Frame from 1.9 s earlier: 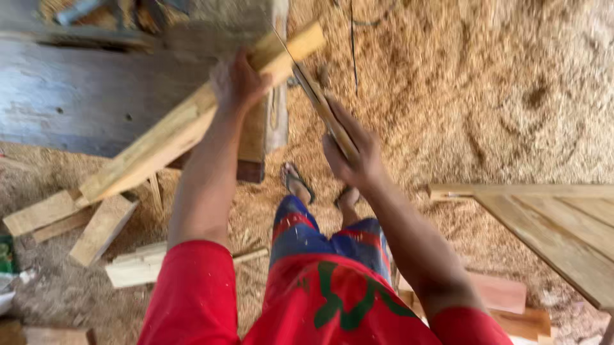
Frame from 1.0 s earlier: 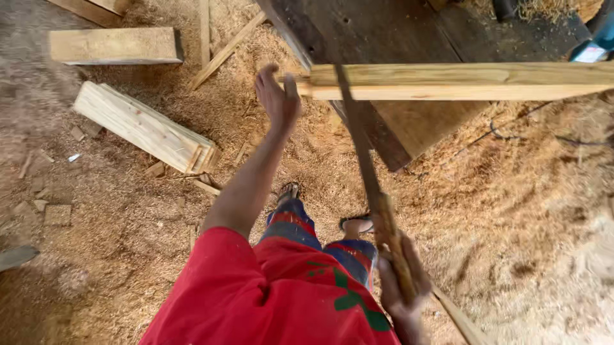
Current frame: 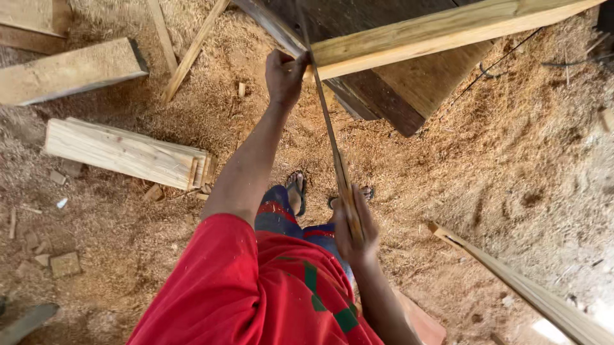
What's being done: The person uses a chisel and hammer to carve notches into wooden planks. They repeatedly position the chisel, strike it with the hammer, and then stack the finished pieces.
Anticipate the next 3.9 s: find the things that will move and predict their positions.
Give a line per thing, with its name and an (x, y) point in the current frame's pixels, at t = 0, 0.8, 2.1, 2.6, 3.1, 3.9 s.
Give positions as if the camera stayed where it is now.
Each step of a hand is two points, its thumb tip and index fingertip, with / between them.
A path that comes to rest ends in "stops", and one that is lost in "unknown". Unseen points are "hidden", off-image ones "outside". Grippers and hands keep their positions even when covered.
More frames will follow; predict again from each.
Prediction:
long wooden plank with tenon ends: (451, 33) (432, 35) (450, 20) (379, 25) stops
hand saw with wooden handle: (332, 139) (326, 113) (414, 174) outside outside hidden
left hand: (317, 44)/(295, 56) (316, 47)/(294, 60) (305, 39)/(290, 57) (360, 128)/(347, 137) outside/(592, 94) outside
right hand: (341, 209)/(357, 190) (333, 186)/(348, 165) (423, 249)/(424, 251) outside outside unknown

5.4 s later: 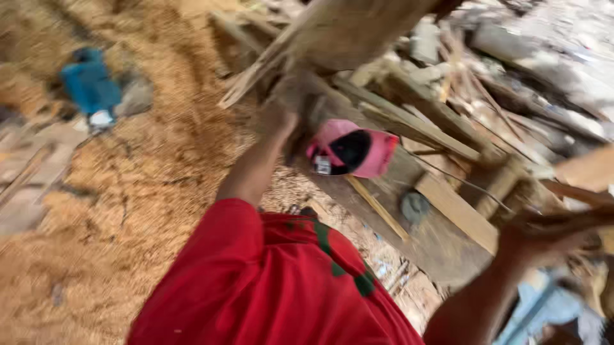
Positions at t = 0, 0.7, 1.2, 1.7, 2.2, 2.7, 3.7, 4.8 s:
wood-handled chisel: hidden (259, 103) (100, 284) (62, 342) outside outside (95, 124) (103, 137)
claw hammer: outside outside outside outside outside (72, 119) (124, 202) (120, 196)
left hand: (296, 102)/(290, 106) (267, 117)/(262, 108) (104, 278)/(105, 273) (58, 341)/(60, 341) outside outside (89, 142)/(87, 133) (88, 154)/(91, 147)
right hand: (577, 219)/outside (323, 137)/(321, 113) (162, 146)/(164, 120) outside outside (103, 164)/(114, 158) (120, 229)/(127, 236) (115, 224)/(122, 233)

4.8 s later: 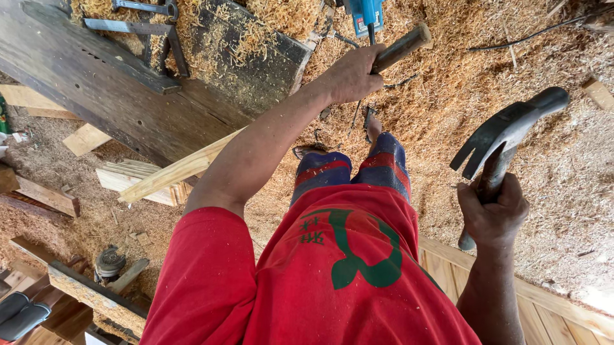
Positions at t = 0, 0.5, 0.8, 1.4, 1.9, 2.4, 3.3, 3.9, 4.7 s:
wood-handled chisel: (391, 55) (392, 60) (370, 81) (292, 76) (379, 103) (389, 85) (383, 95) (365, 91) (130, 196)
claw hammer: (497, 158) (542, 138) (439, 119) (491, 133) (512, 135) (567, 155) (468, 127) (439, 124) (309, 100)
left hand: (382, 84)/(382, 72) (384, 88)/(384, 77) (361, 101)/(368, 85) (306, 93)/(297, 82) (395, 99)/(387, 97) (407, 85)/(395, 88) (395, 98)/(388, 103) (379, 92)/(375, 90) (137, 195)/(143, 197)
right hand: (466, 183)/(483, 194) (496, 139)/(506, 145) (431, 151)/(438, 142) (461, 162)/(475, 158) (484, 165)/(498, 160) (536, 167)/(547, 175) (447, 164)/(453, 156) (428, 156)/(433, 149) (325, 136)/(333, 127)

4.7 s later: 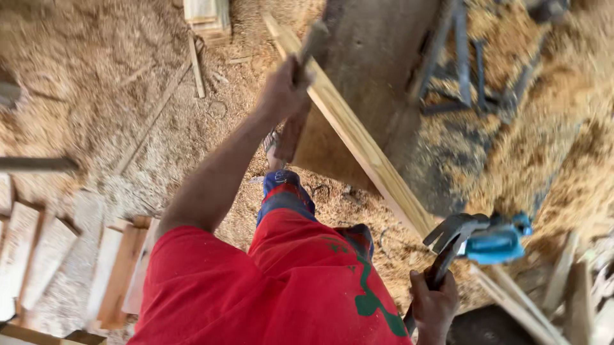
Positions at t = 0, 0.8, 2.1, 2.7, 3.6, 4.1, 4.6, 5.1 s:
wood-handled chisel: (303, 59) outside (273, 11) (283, 22) outside (284, 20) (287, 20) (301, 26)
claw hammer: (443, 257) (376, 54) hidden outside outside outside outside outside
left hand: (309, 71)/(300, 73) outside outside/(282, 6) outside/(288, 12) outside/(292, 6) (295, 2)/(295, 10) (299, 4)/(301, 17) (312, 28)/(314, 41)
right hand: (416, 274)/(425, 279) (355, 86)/(365, 81) outside outside outside outside outside outside

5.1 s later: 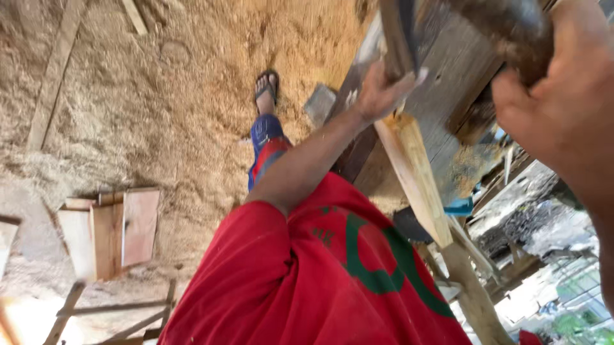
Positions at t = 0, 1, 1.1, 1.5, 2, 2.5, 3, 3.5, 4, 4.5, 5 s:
long wooden plank with tenon ends: (415, 174) (415, 174) (415, 174) (415, 174) (415, 174) (415, 174) (415, 174) (415, 174) (415, 174) (415, 174) (398, 150)
wood-handled chisel: (395, 53) (397, 57) (391, 66) (384, 54) (382, 77) (398, 86) (389, 103) (373, 82) (445, 161) (427, 152) hidden
claw hammer: (504, 29) (487, 43) (453, 51) (440, 39) (444, 56) (496, 56) (452, 104) (462, 107) (439, 171) (438, 168) hidden
left hand: (419, 76)/(411, 83) (421, 64)/(409, 78) (421, 65)/(411, 80) (416, 52)/(403, 70) (411, 67)/(409, 75) (427, 97)/(420, 105) (412, 95)/(415, 90) (395, 67)/(387, 71) (449, 182)/(461, 173) (439, 181)/(440, 171) (355, 172)/(338, 160)
right hand: (480, 73)/(504, 47) (504, 95)/(535, 79) (467, 89)/(506, 69) (481, 105)/(511, 85) (498, 93)/(505, 64) (502, 105)/(544, 88) (488, 146)/(496, 135) (477, 155)/(491, 149) (432, 185)/(447, 181) (426, 186)/(442, 173) (433, 206)/(439, 187)

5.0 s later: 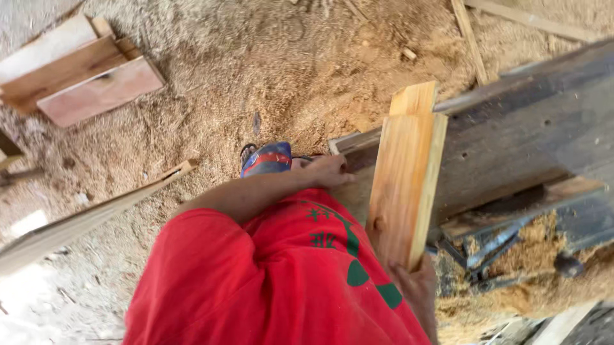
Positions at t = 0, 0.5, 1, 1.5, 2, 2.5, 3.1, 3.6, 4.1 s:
long wooden plank with tenon ends: (405, 182) (316, 144) (232, 182) (217, 195) (202, 185) (204, 180) (205, 177) (185, 182) (146, 201)
left hand: (354, 178)/(345, 166) (284, 155)/(300, 156) (180, 178)/(195, 176) (167, 187)/(181, 192) (170, 182)/(184, 192) (180, 176)/(193, 188) (179, 176)/(177, 189) (157, 178)/(168, 185) (136, 201)/(154, 194)
right hand: (392, 264)/(406, 255) (382, 188)/(397, 180) (291, 198)/(313, 191) (226, 182)/(255, 175) (207, 175)/(235, 169) (206, 167)/(234, 165) (210, 164)/(237, 162) (197, 164)/(211, 165) (150, 188)/(163, 180)

